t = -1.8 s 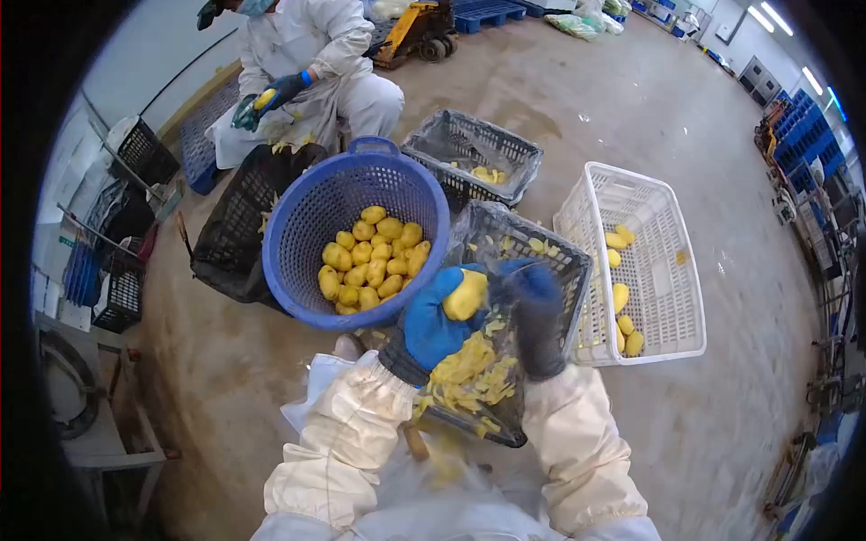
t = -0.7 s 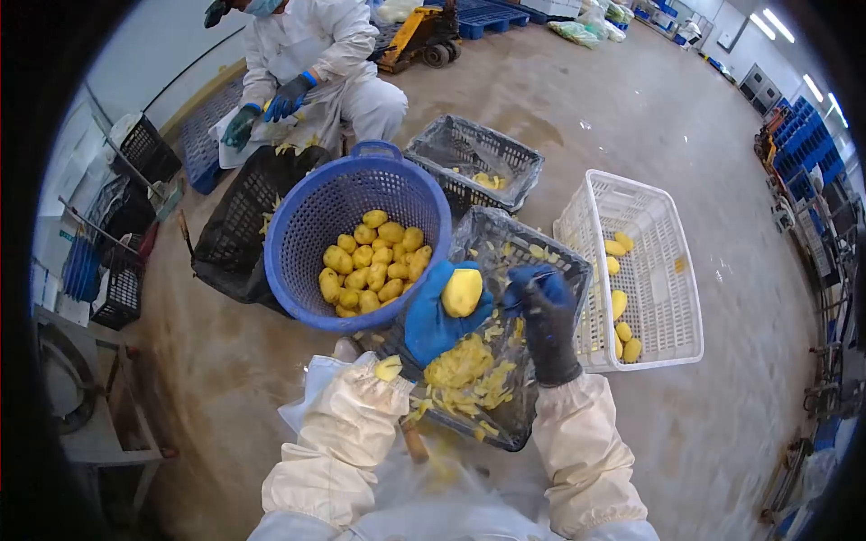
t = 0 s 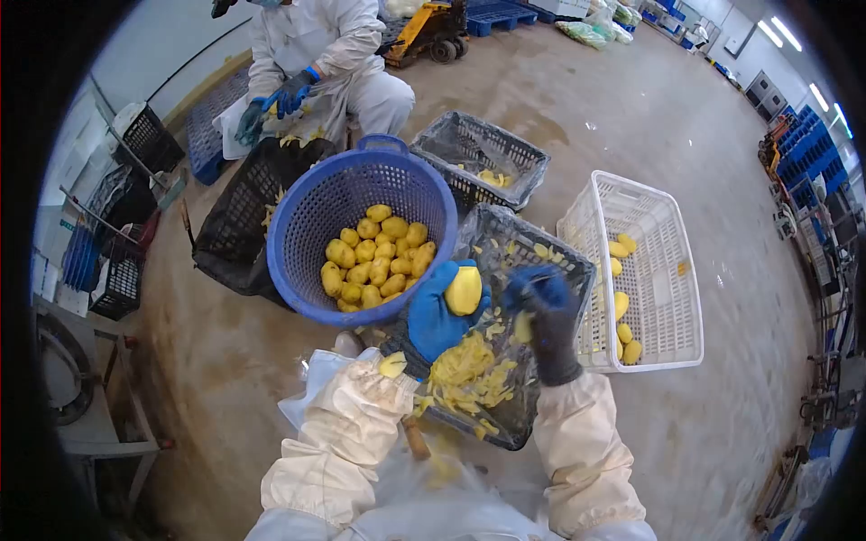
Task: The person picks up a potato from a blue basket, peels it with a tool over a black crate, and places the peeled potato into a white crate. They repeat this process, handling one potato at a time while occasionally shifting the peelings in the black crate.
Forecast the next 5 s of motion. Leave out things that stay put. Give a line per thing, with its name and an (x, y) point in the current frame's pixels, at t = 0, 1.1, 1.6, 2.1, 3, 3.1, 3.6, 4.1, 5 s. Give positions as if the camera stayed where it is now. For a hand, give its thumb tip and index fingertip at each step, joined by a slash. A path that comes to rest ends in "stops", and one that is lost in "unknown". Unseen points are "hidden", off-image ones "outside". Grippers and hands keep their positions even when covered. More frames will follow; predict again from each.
small oval potato: (464, 289) (472, 283) (481, 299) (477, 309) (464, 303) (463, 300) (466, 285) (475, 299) (472, 296)
metal vegetable peeler: (516, 287) (492, 285) (571, 272) (560, 267) (556, 265) (506, 285) (485, 289) (513, 284) (523, 276)
left hand: (449, 269)/(474, 267) (466, 268)/(485, 270) (463, 267)/(490, 271) (486, 289)/(489, 285) (463, 280)/(475, 282) (455, 271)/(469, 279) (452, 256)/(485, 263) (462, 264)/(493, 276) (454, 264)/(485, 270)
right hand: (518, 281)/(519, 281) (499, 288)/(497, 287) (562, 262)/(550, 267) (568, 267)/(553, 268) (546, 265)/(535, 268) (529, 273)/(517, 275) (507, 289)/(491, 292) (529, 273)/(520, 271) (527, 273)/(524, 277)

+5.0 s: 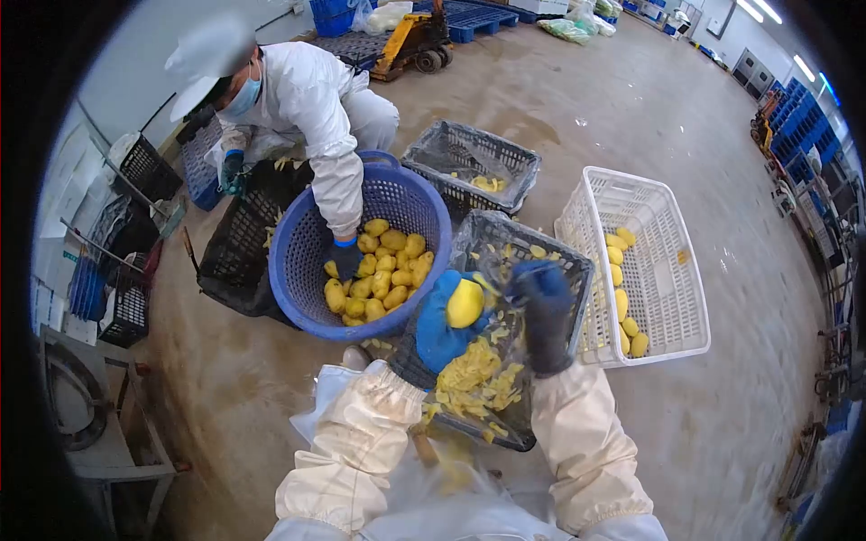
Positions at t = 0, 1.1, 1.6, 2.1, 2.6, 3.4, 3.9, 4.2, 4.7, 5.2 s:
metal vegetable peeler: (513, 280) (501, 285) (473, 296) (551, 266) (514, 277) (514, 274) (467, 307) (536, 271) (517, 279) (505, 286)
left hand: (445, 273)/(477, 277) (479, 310)/(475, 269) (436, 266)/(462, 271) (440, 269)/(475, 268) (429, 263)/(465, 267) (432, 267)/(474, 274) (449, 272)/(483, 277) (458, 280)/(486, 291) (456, 282)/(487, 294) (462, 282)/(491, 288)
right hand: (517, 276)/(514, 281) (525, 276)/(517, 277) (483, 304)/(482, 295) (542, 267)/(535, 268) (510, 284)/(504, 284) (530, 270)/(518, 272) (472, 312)/(474, 301) (519, 278)/(518, 274) (504, 284)/(505, 279) (507, 285)/(510, 284)

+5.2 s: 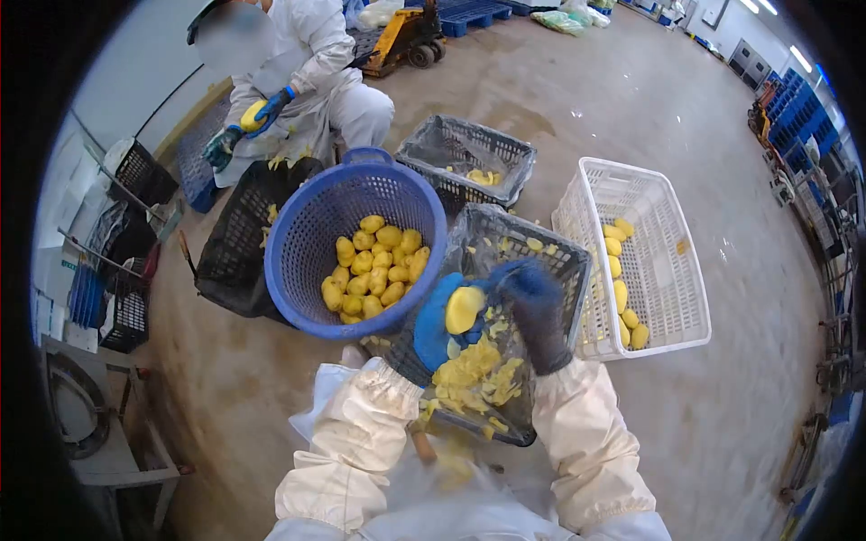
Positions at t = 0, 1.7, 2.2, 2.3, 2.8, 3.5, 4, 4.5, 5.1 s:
small oval potato: (463, 308) (471, 293) (661, 300) (661, 300) hidden hidden hidden hidden hidden
large long potato: hidden hidden hidden hidden hidden hidden (428, 266) (472, 311) (472, 318)
metal vegetable peeler: (499, 280) (585, 268) (599, 265) (579, 274) (513, 265) (502, 257) (445, 300) (517, 270) (551, 261)
left hand: (455, 277)/(485, 282) (460, 267)/(481, 273) (557, 293)/(568, 286) (497, 294)/(495, 278) (384, 280)/(379, 276) (429, 270)/(427, 273) (415, 238)/(444, 245) (458, 275)/(492, 281) (461, 280)/(490, 284)
right hand: (501, 278)/(504, 278) (579, 264)/(572, 265) (595, 264)/(585, 264) (587, 262)/(575, 266) (517, 250)/(511, 264) (510, 248)/(504, 258) (456, 293)/(458, 288) (516, 267)/(508, 272) (533, 261)/(530, 265)

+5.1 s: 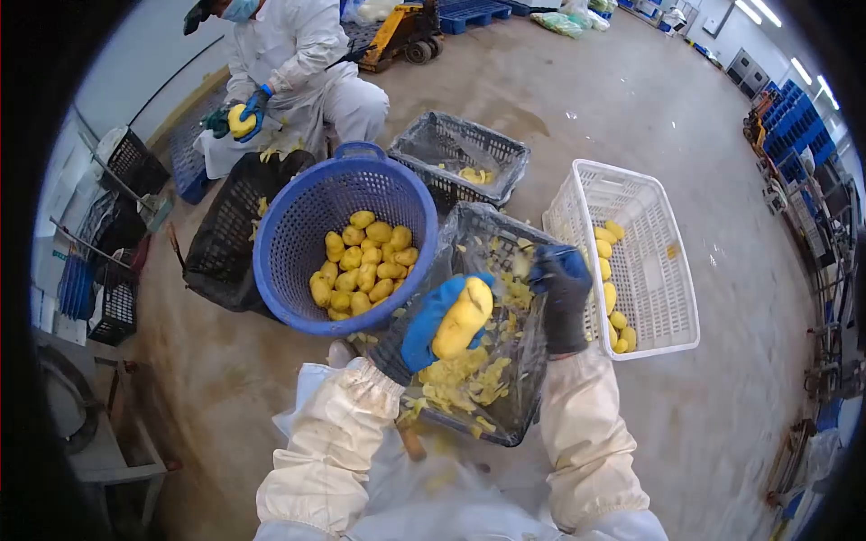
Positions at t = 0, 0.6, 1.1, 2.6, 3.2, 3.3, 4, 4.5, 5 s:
large long potato: (463, 318) (458, 310) (457, 309) (455, 310) (462, 314) (460, 310) (449, 296) (454, 305) (459, 294)
metal vegetable peeler: (544, 262) (498, 285) (492, 286) (482, 287) (554, 262) (493, 289) (525, 271) (517, 269) (455, 312)
left hand: (452, 280)/(481, 284) (448, 278)/(477, 281) (452, 278)/(476, 289) (461, 287)/(471, 268) (462, 287)/(479, 279) (461, 283)/(479, 277) (437, 271)/(466, 270) (442, 278)/(468, 271) (448, 280)/(466, 265)
right hand: (526, 262)/(523, 266) (521, 265)/(515, 266) (526, 264)/(522, 267) (493, 291)/(492, 283) (533, 259)/(528, 264) (522, 267)/(518, 271) (527, 268)/(525, 271) (504, 275)/(504, 276) (476, 303)/(474, 301)

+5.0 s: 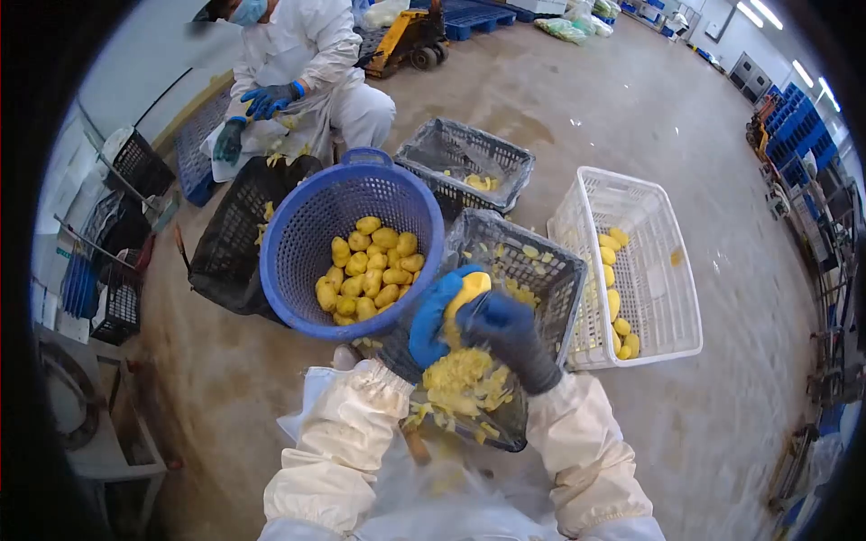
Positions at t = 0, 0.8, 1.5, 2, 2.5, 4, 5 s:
metal vegetable peeler: (461, 318) (516, 286) (475, 316) (518, 278) (512, 287) (549, 270) (558, 270)
left hand: (456, 286)/(473, 271) (469, 287)/(485, 278) (444, 272)/(477, 274) (468, 308)/(479, 281) (467, 289)/(488, 281) (460, 288)/(483, 282) (477, 303)/(489, 279)
right hand: (482, 308)/(481, 307) (533, 274)/(526, 278) (498, 305)/(498, 301) (528, 273)/(522, 271) (536, 274)/(531, 273) (521, 279)/(514, 275) (567, 260)/(559, 262)

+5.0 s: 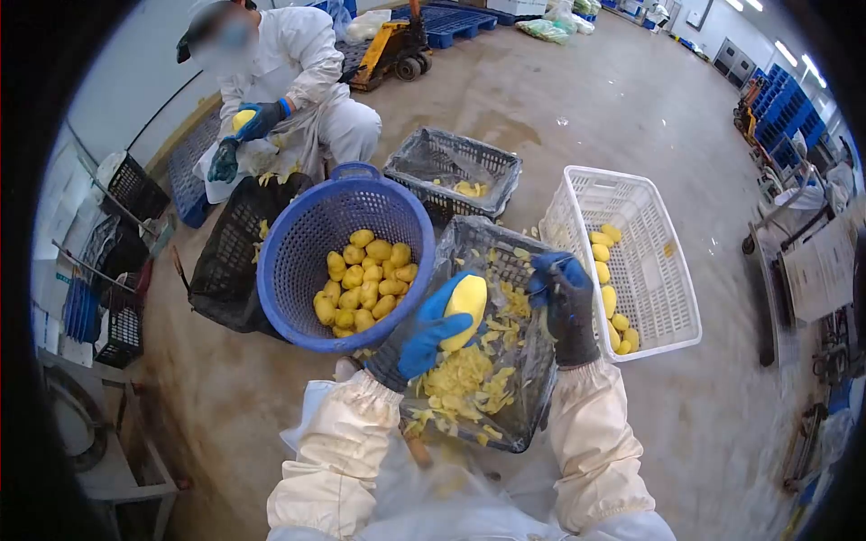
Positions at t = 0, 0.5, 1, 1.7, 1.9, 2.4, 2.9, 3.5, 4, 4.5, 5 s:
large long potato: (464, 310) (478, 317) (466, 324) (441, 294) (435, 293) (423, 285) (424, 289) (455, 297) (450, 297) (465, 315) (564, 331)
metal vegetable peeler: (543, 272) (517, 284) (490, 292) (459, 303) (521, 269) (470, 284) (434, 307) (468, 288) (507, 278) (511, 285) (539, 281)
left hand: (465, 309)/(476, 285) (484, 343)/(484, 295) (457, 302)/(482, 292) (423, 278)/(436, 276) (418, 276)/(429, 273) (403, 270)/(416, 269) (407, 270)/(425, 272) (441, 281)/(469, 275) (432, 277)/(461, 275) (450, 281)/(486, 290) (517, 311)/(540, 309)
right hand: (551, 262)/(543, 265) (528, 276)/(521, 281) (515, 282)/(510, 285) (482, 294)/(480, 298) (505, 271)/(505, 273) (469, 291)/(474, 288) (470, 292)/(469, 286) (486, 290)/(474, 292) (498, 281)/(497, 282) (533, 277)/(522, 282) (553, 268)/(542, 270)

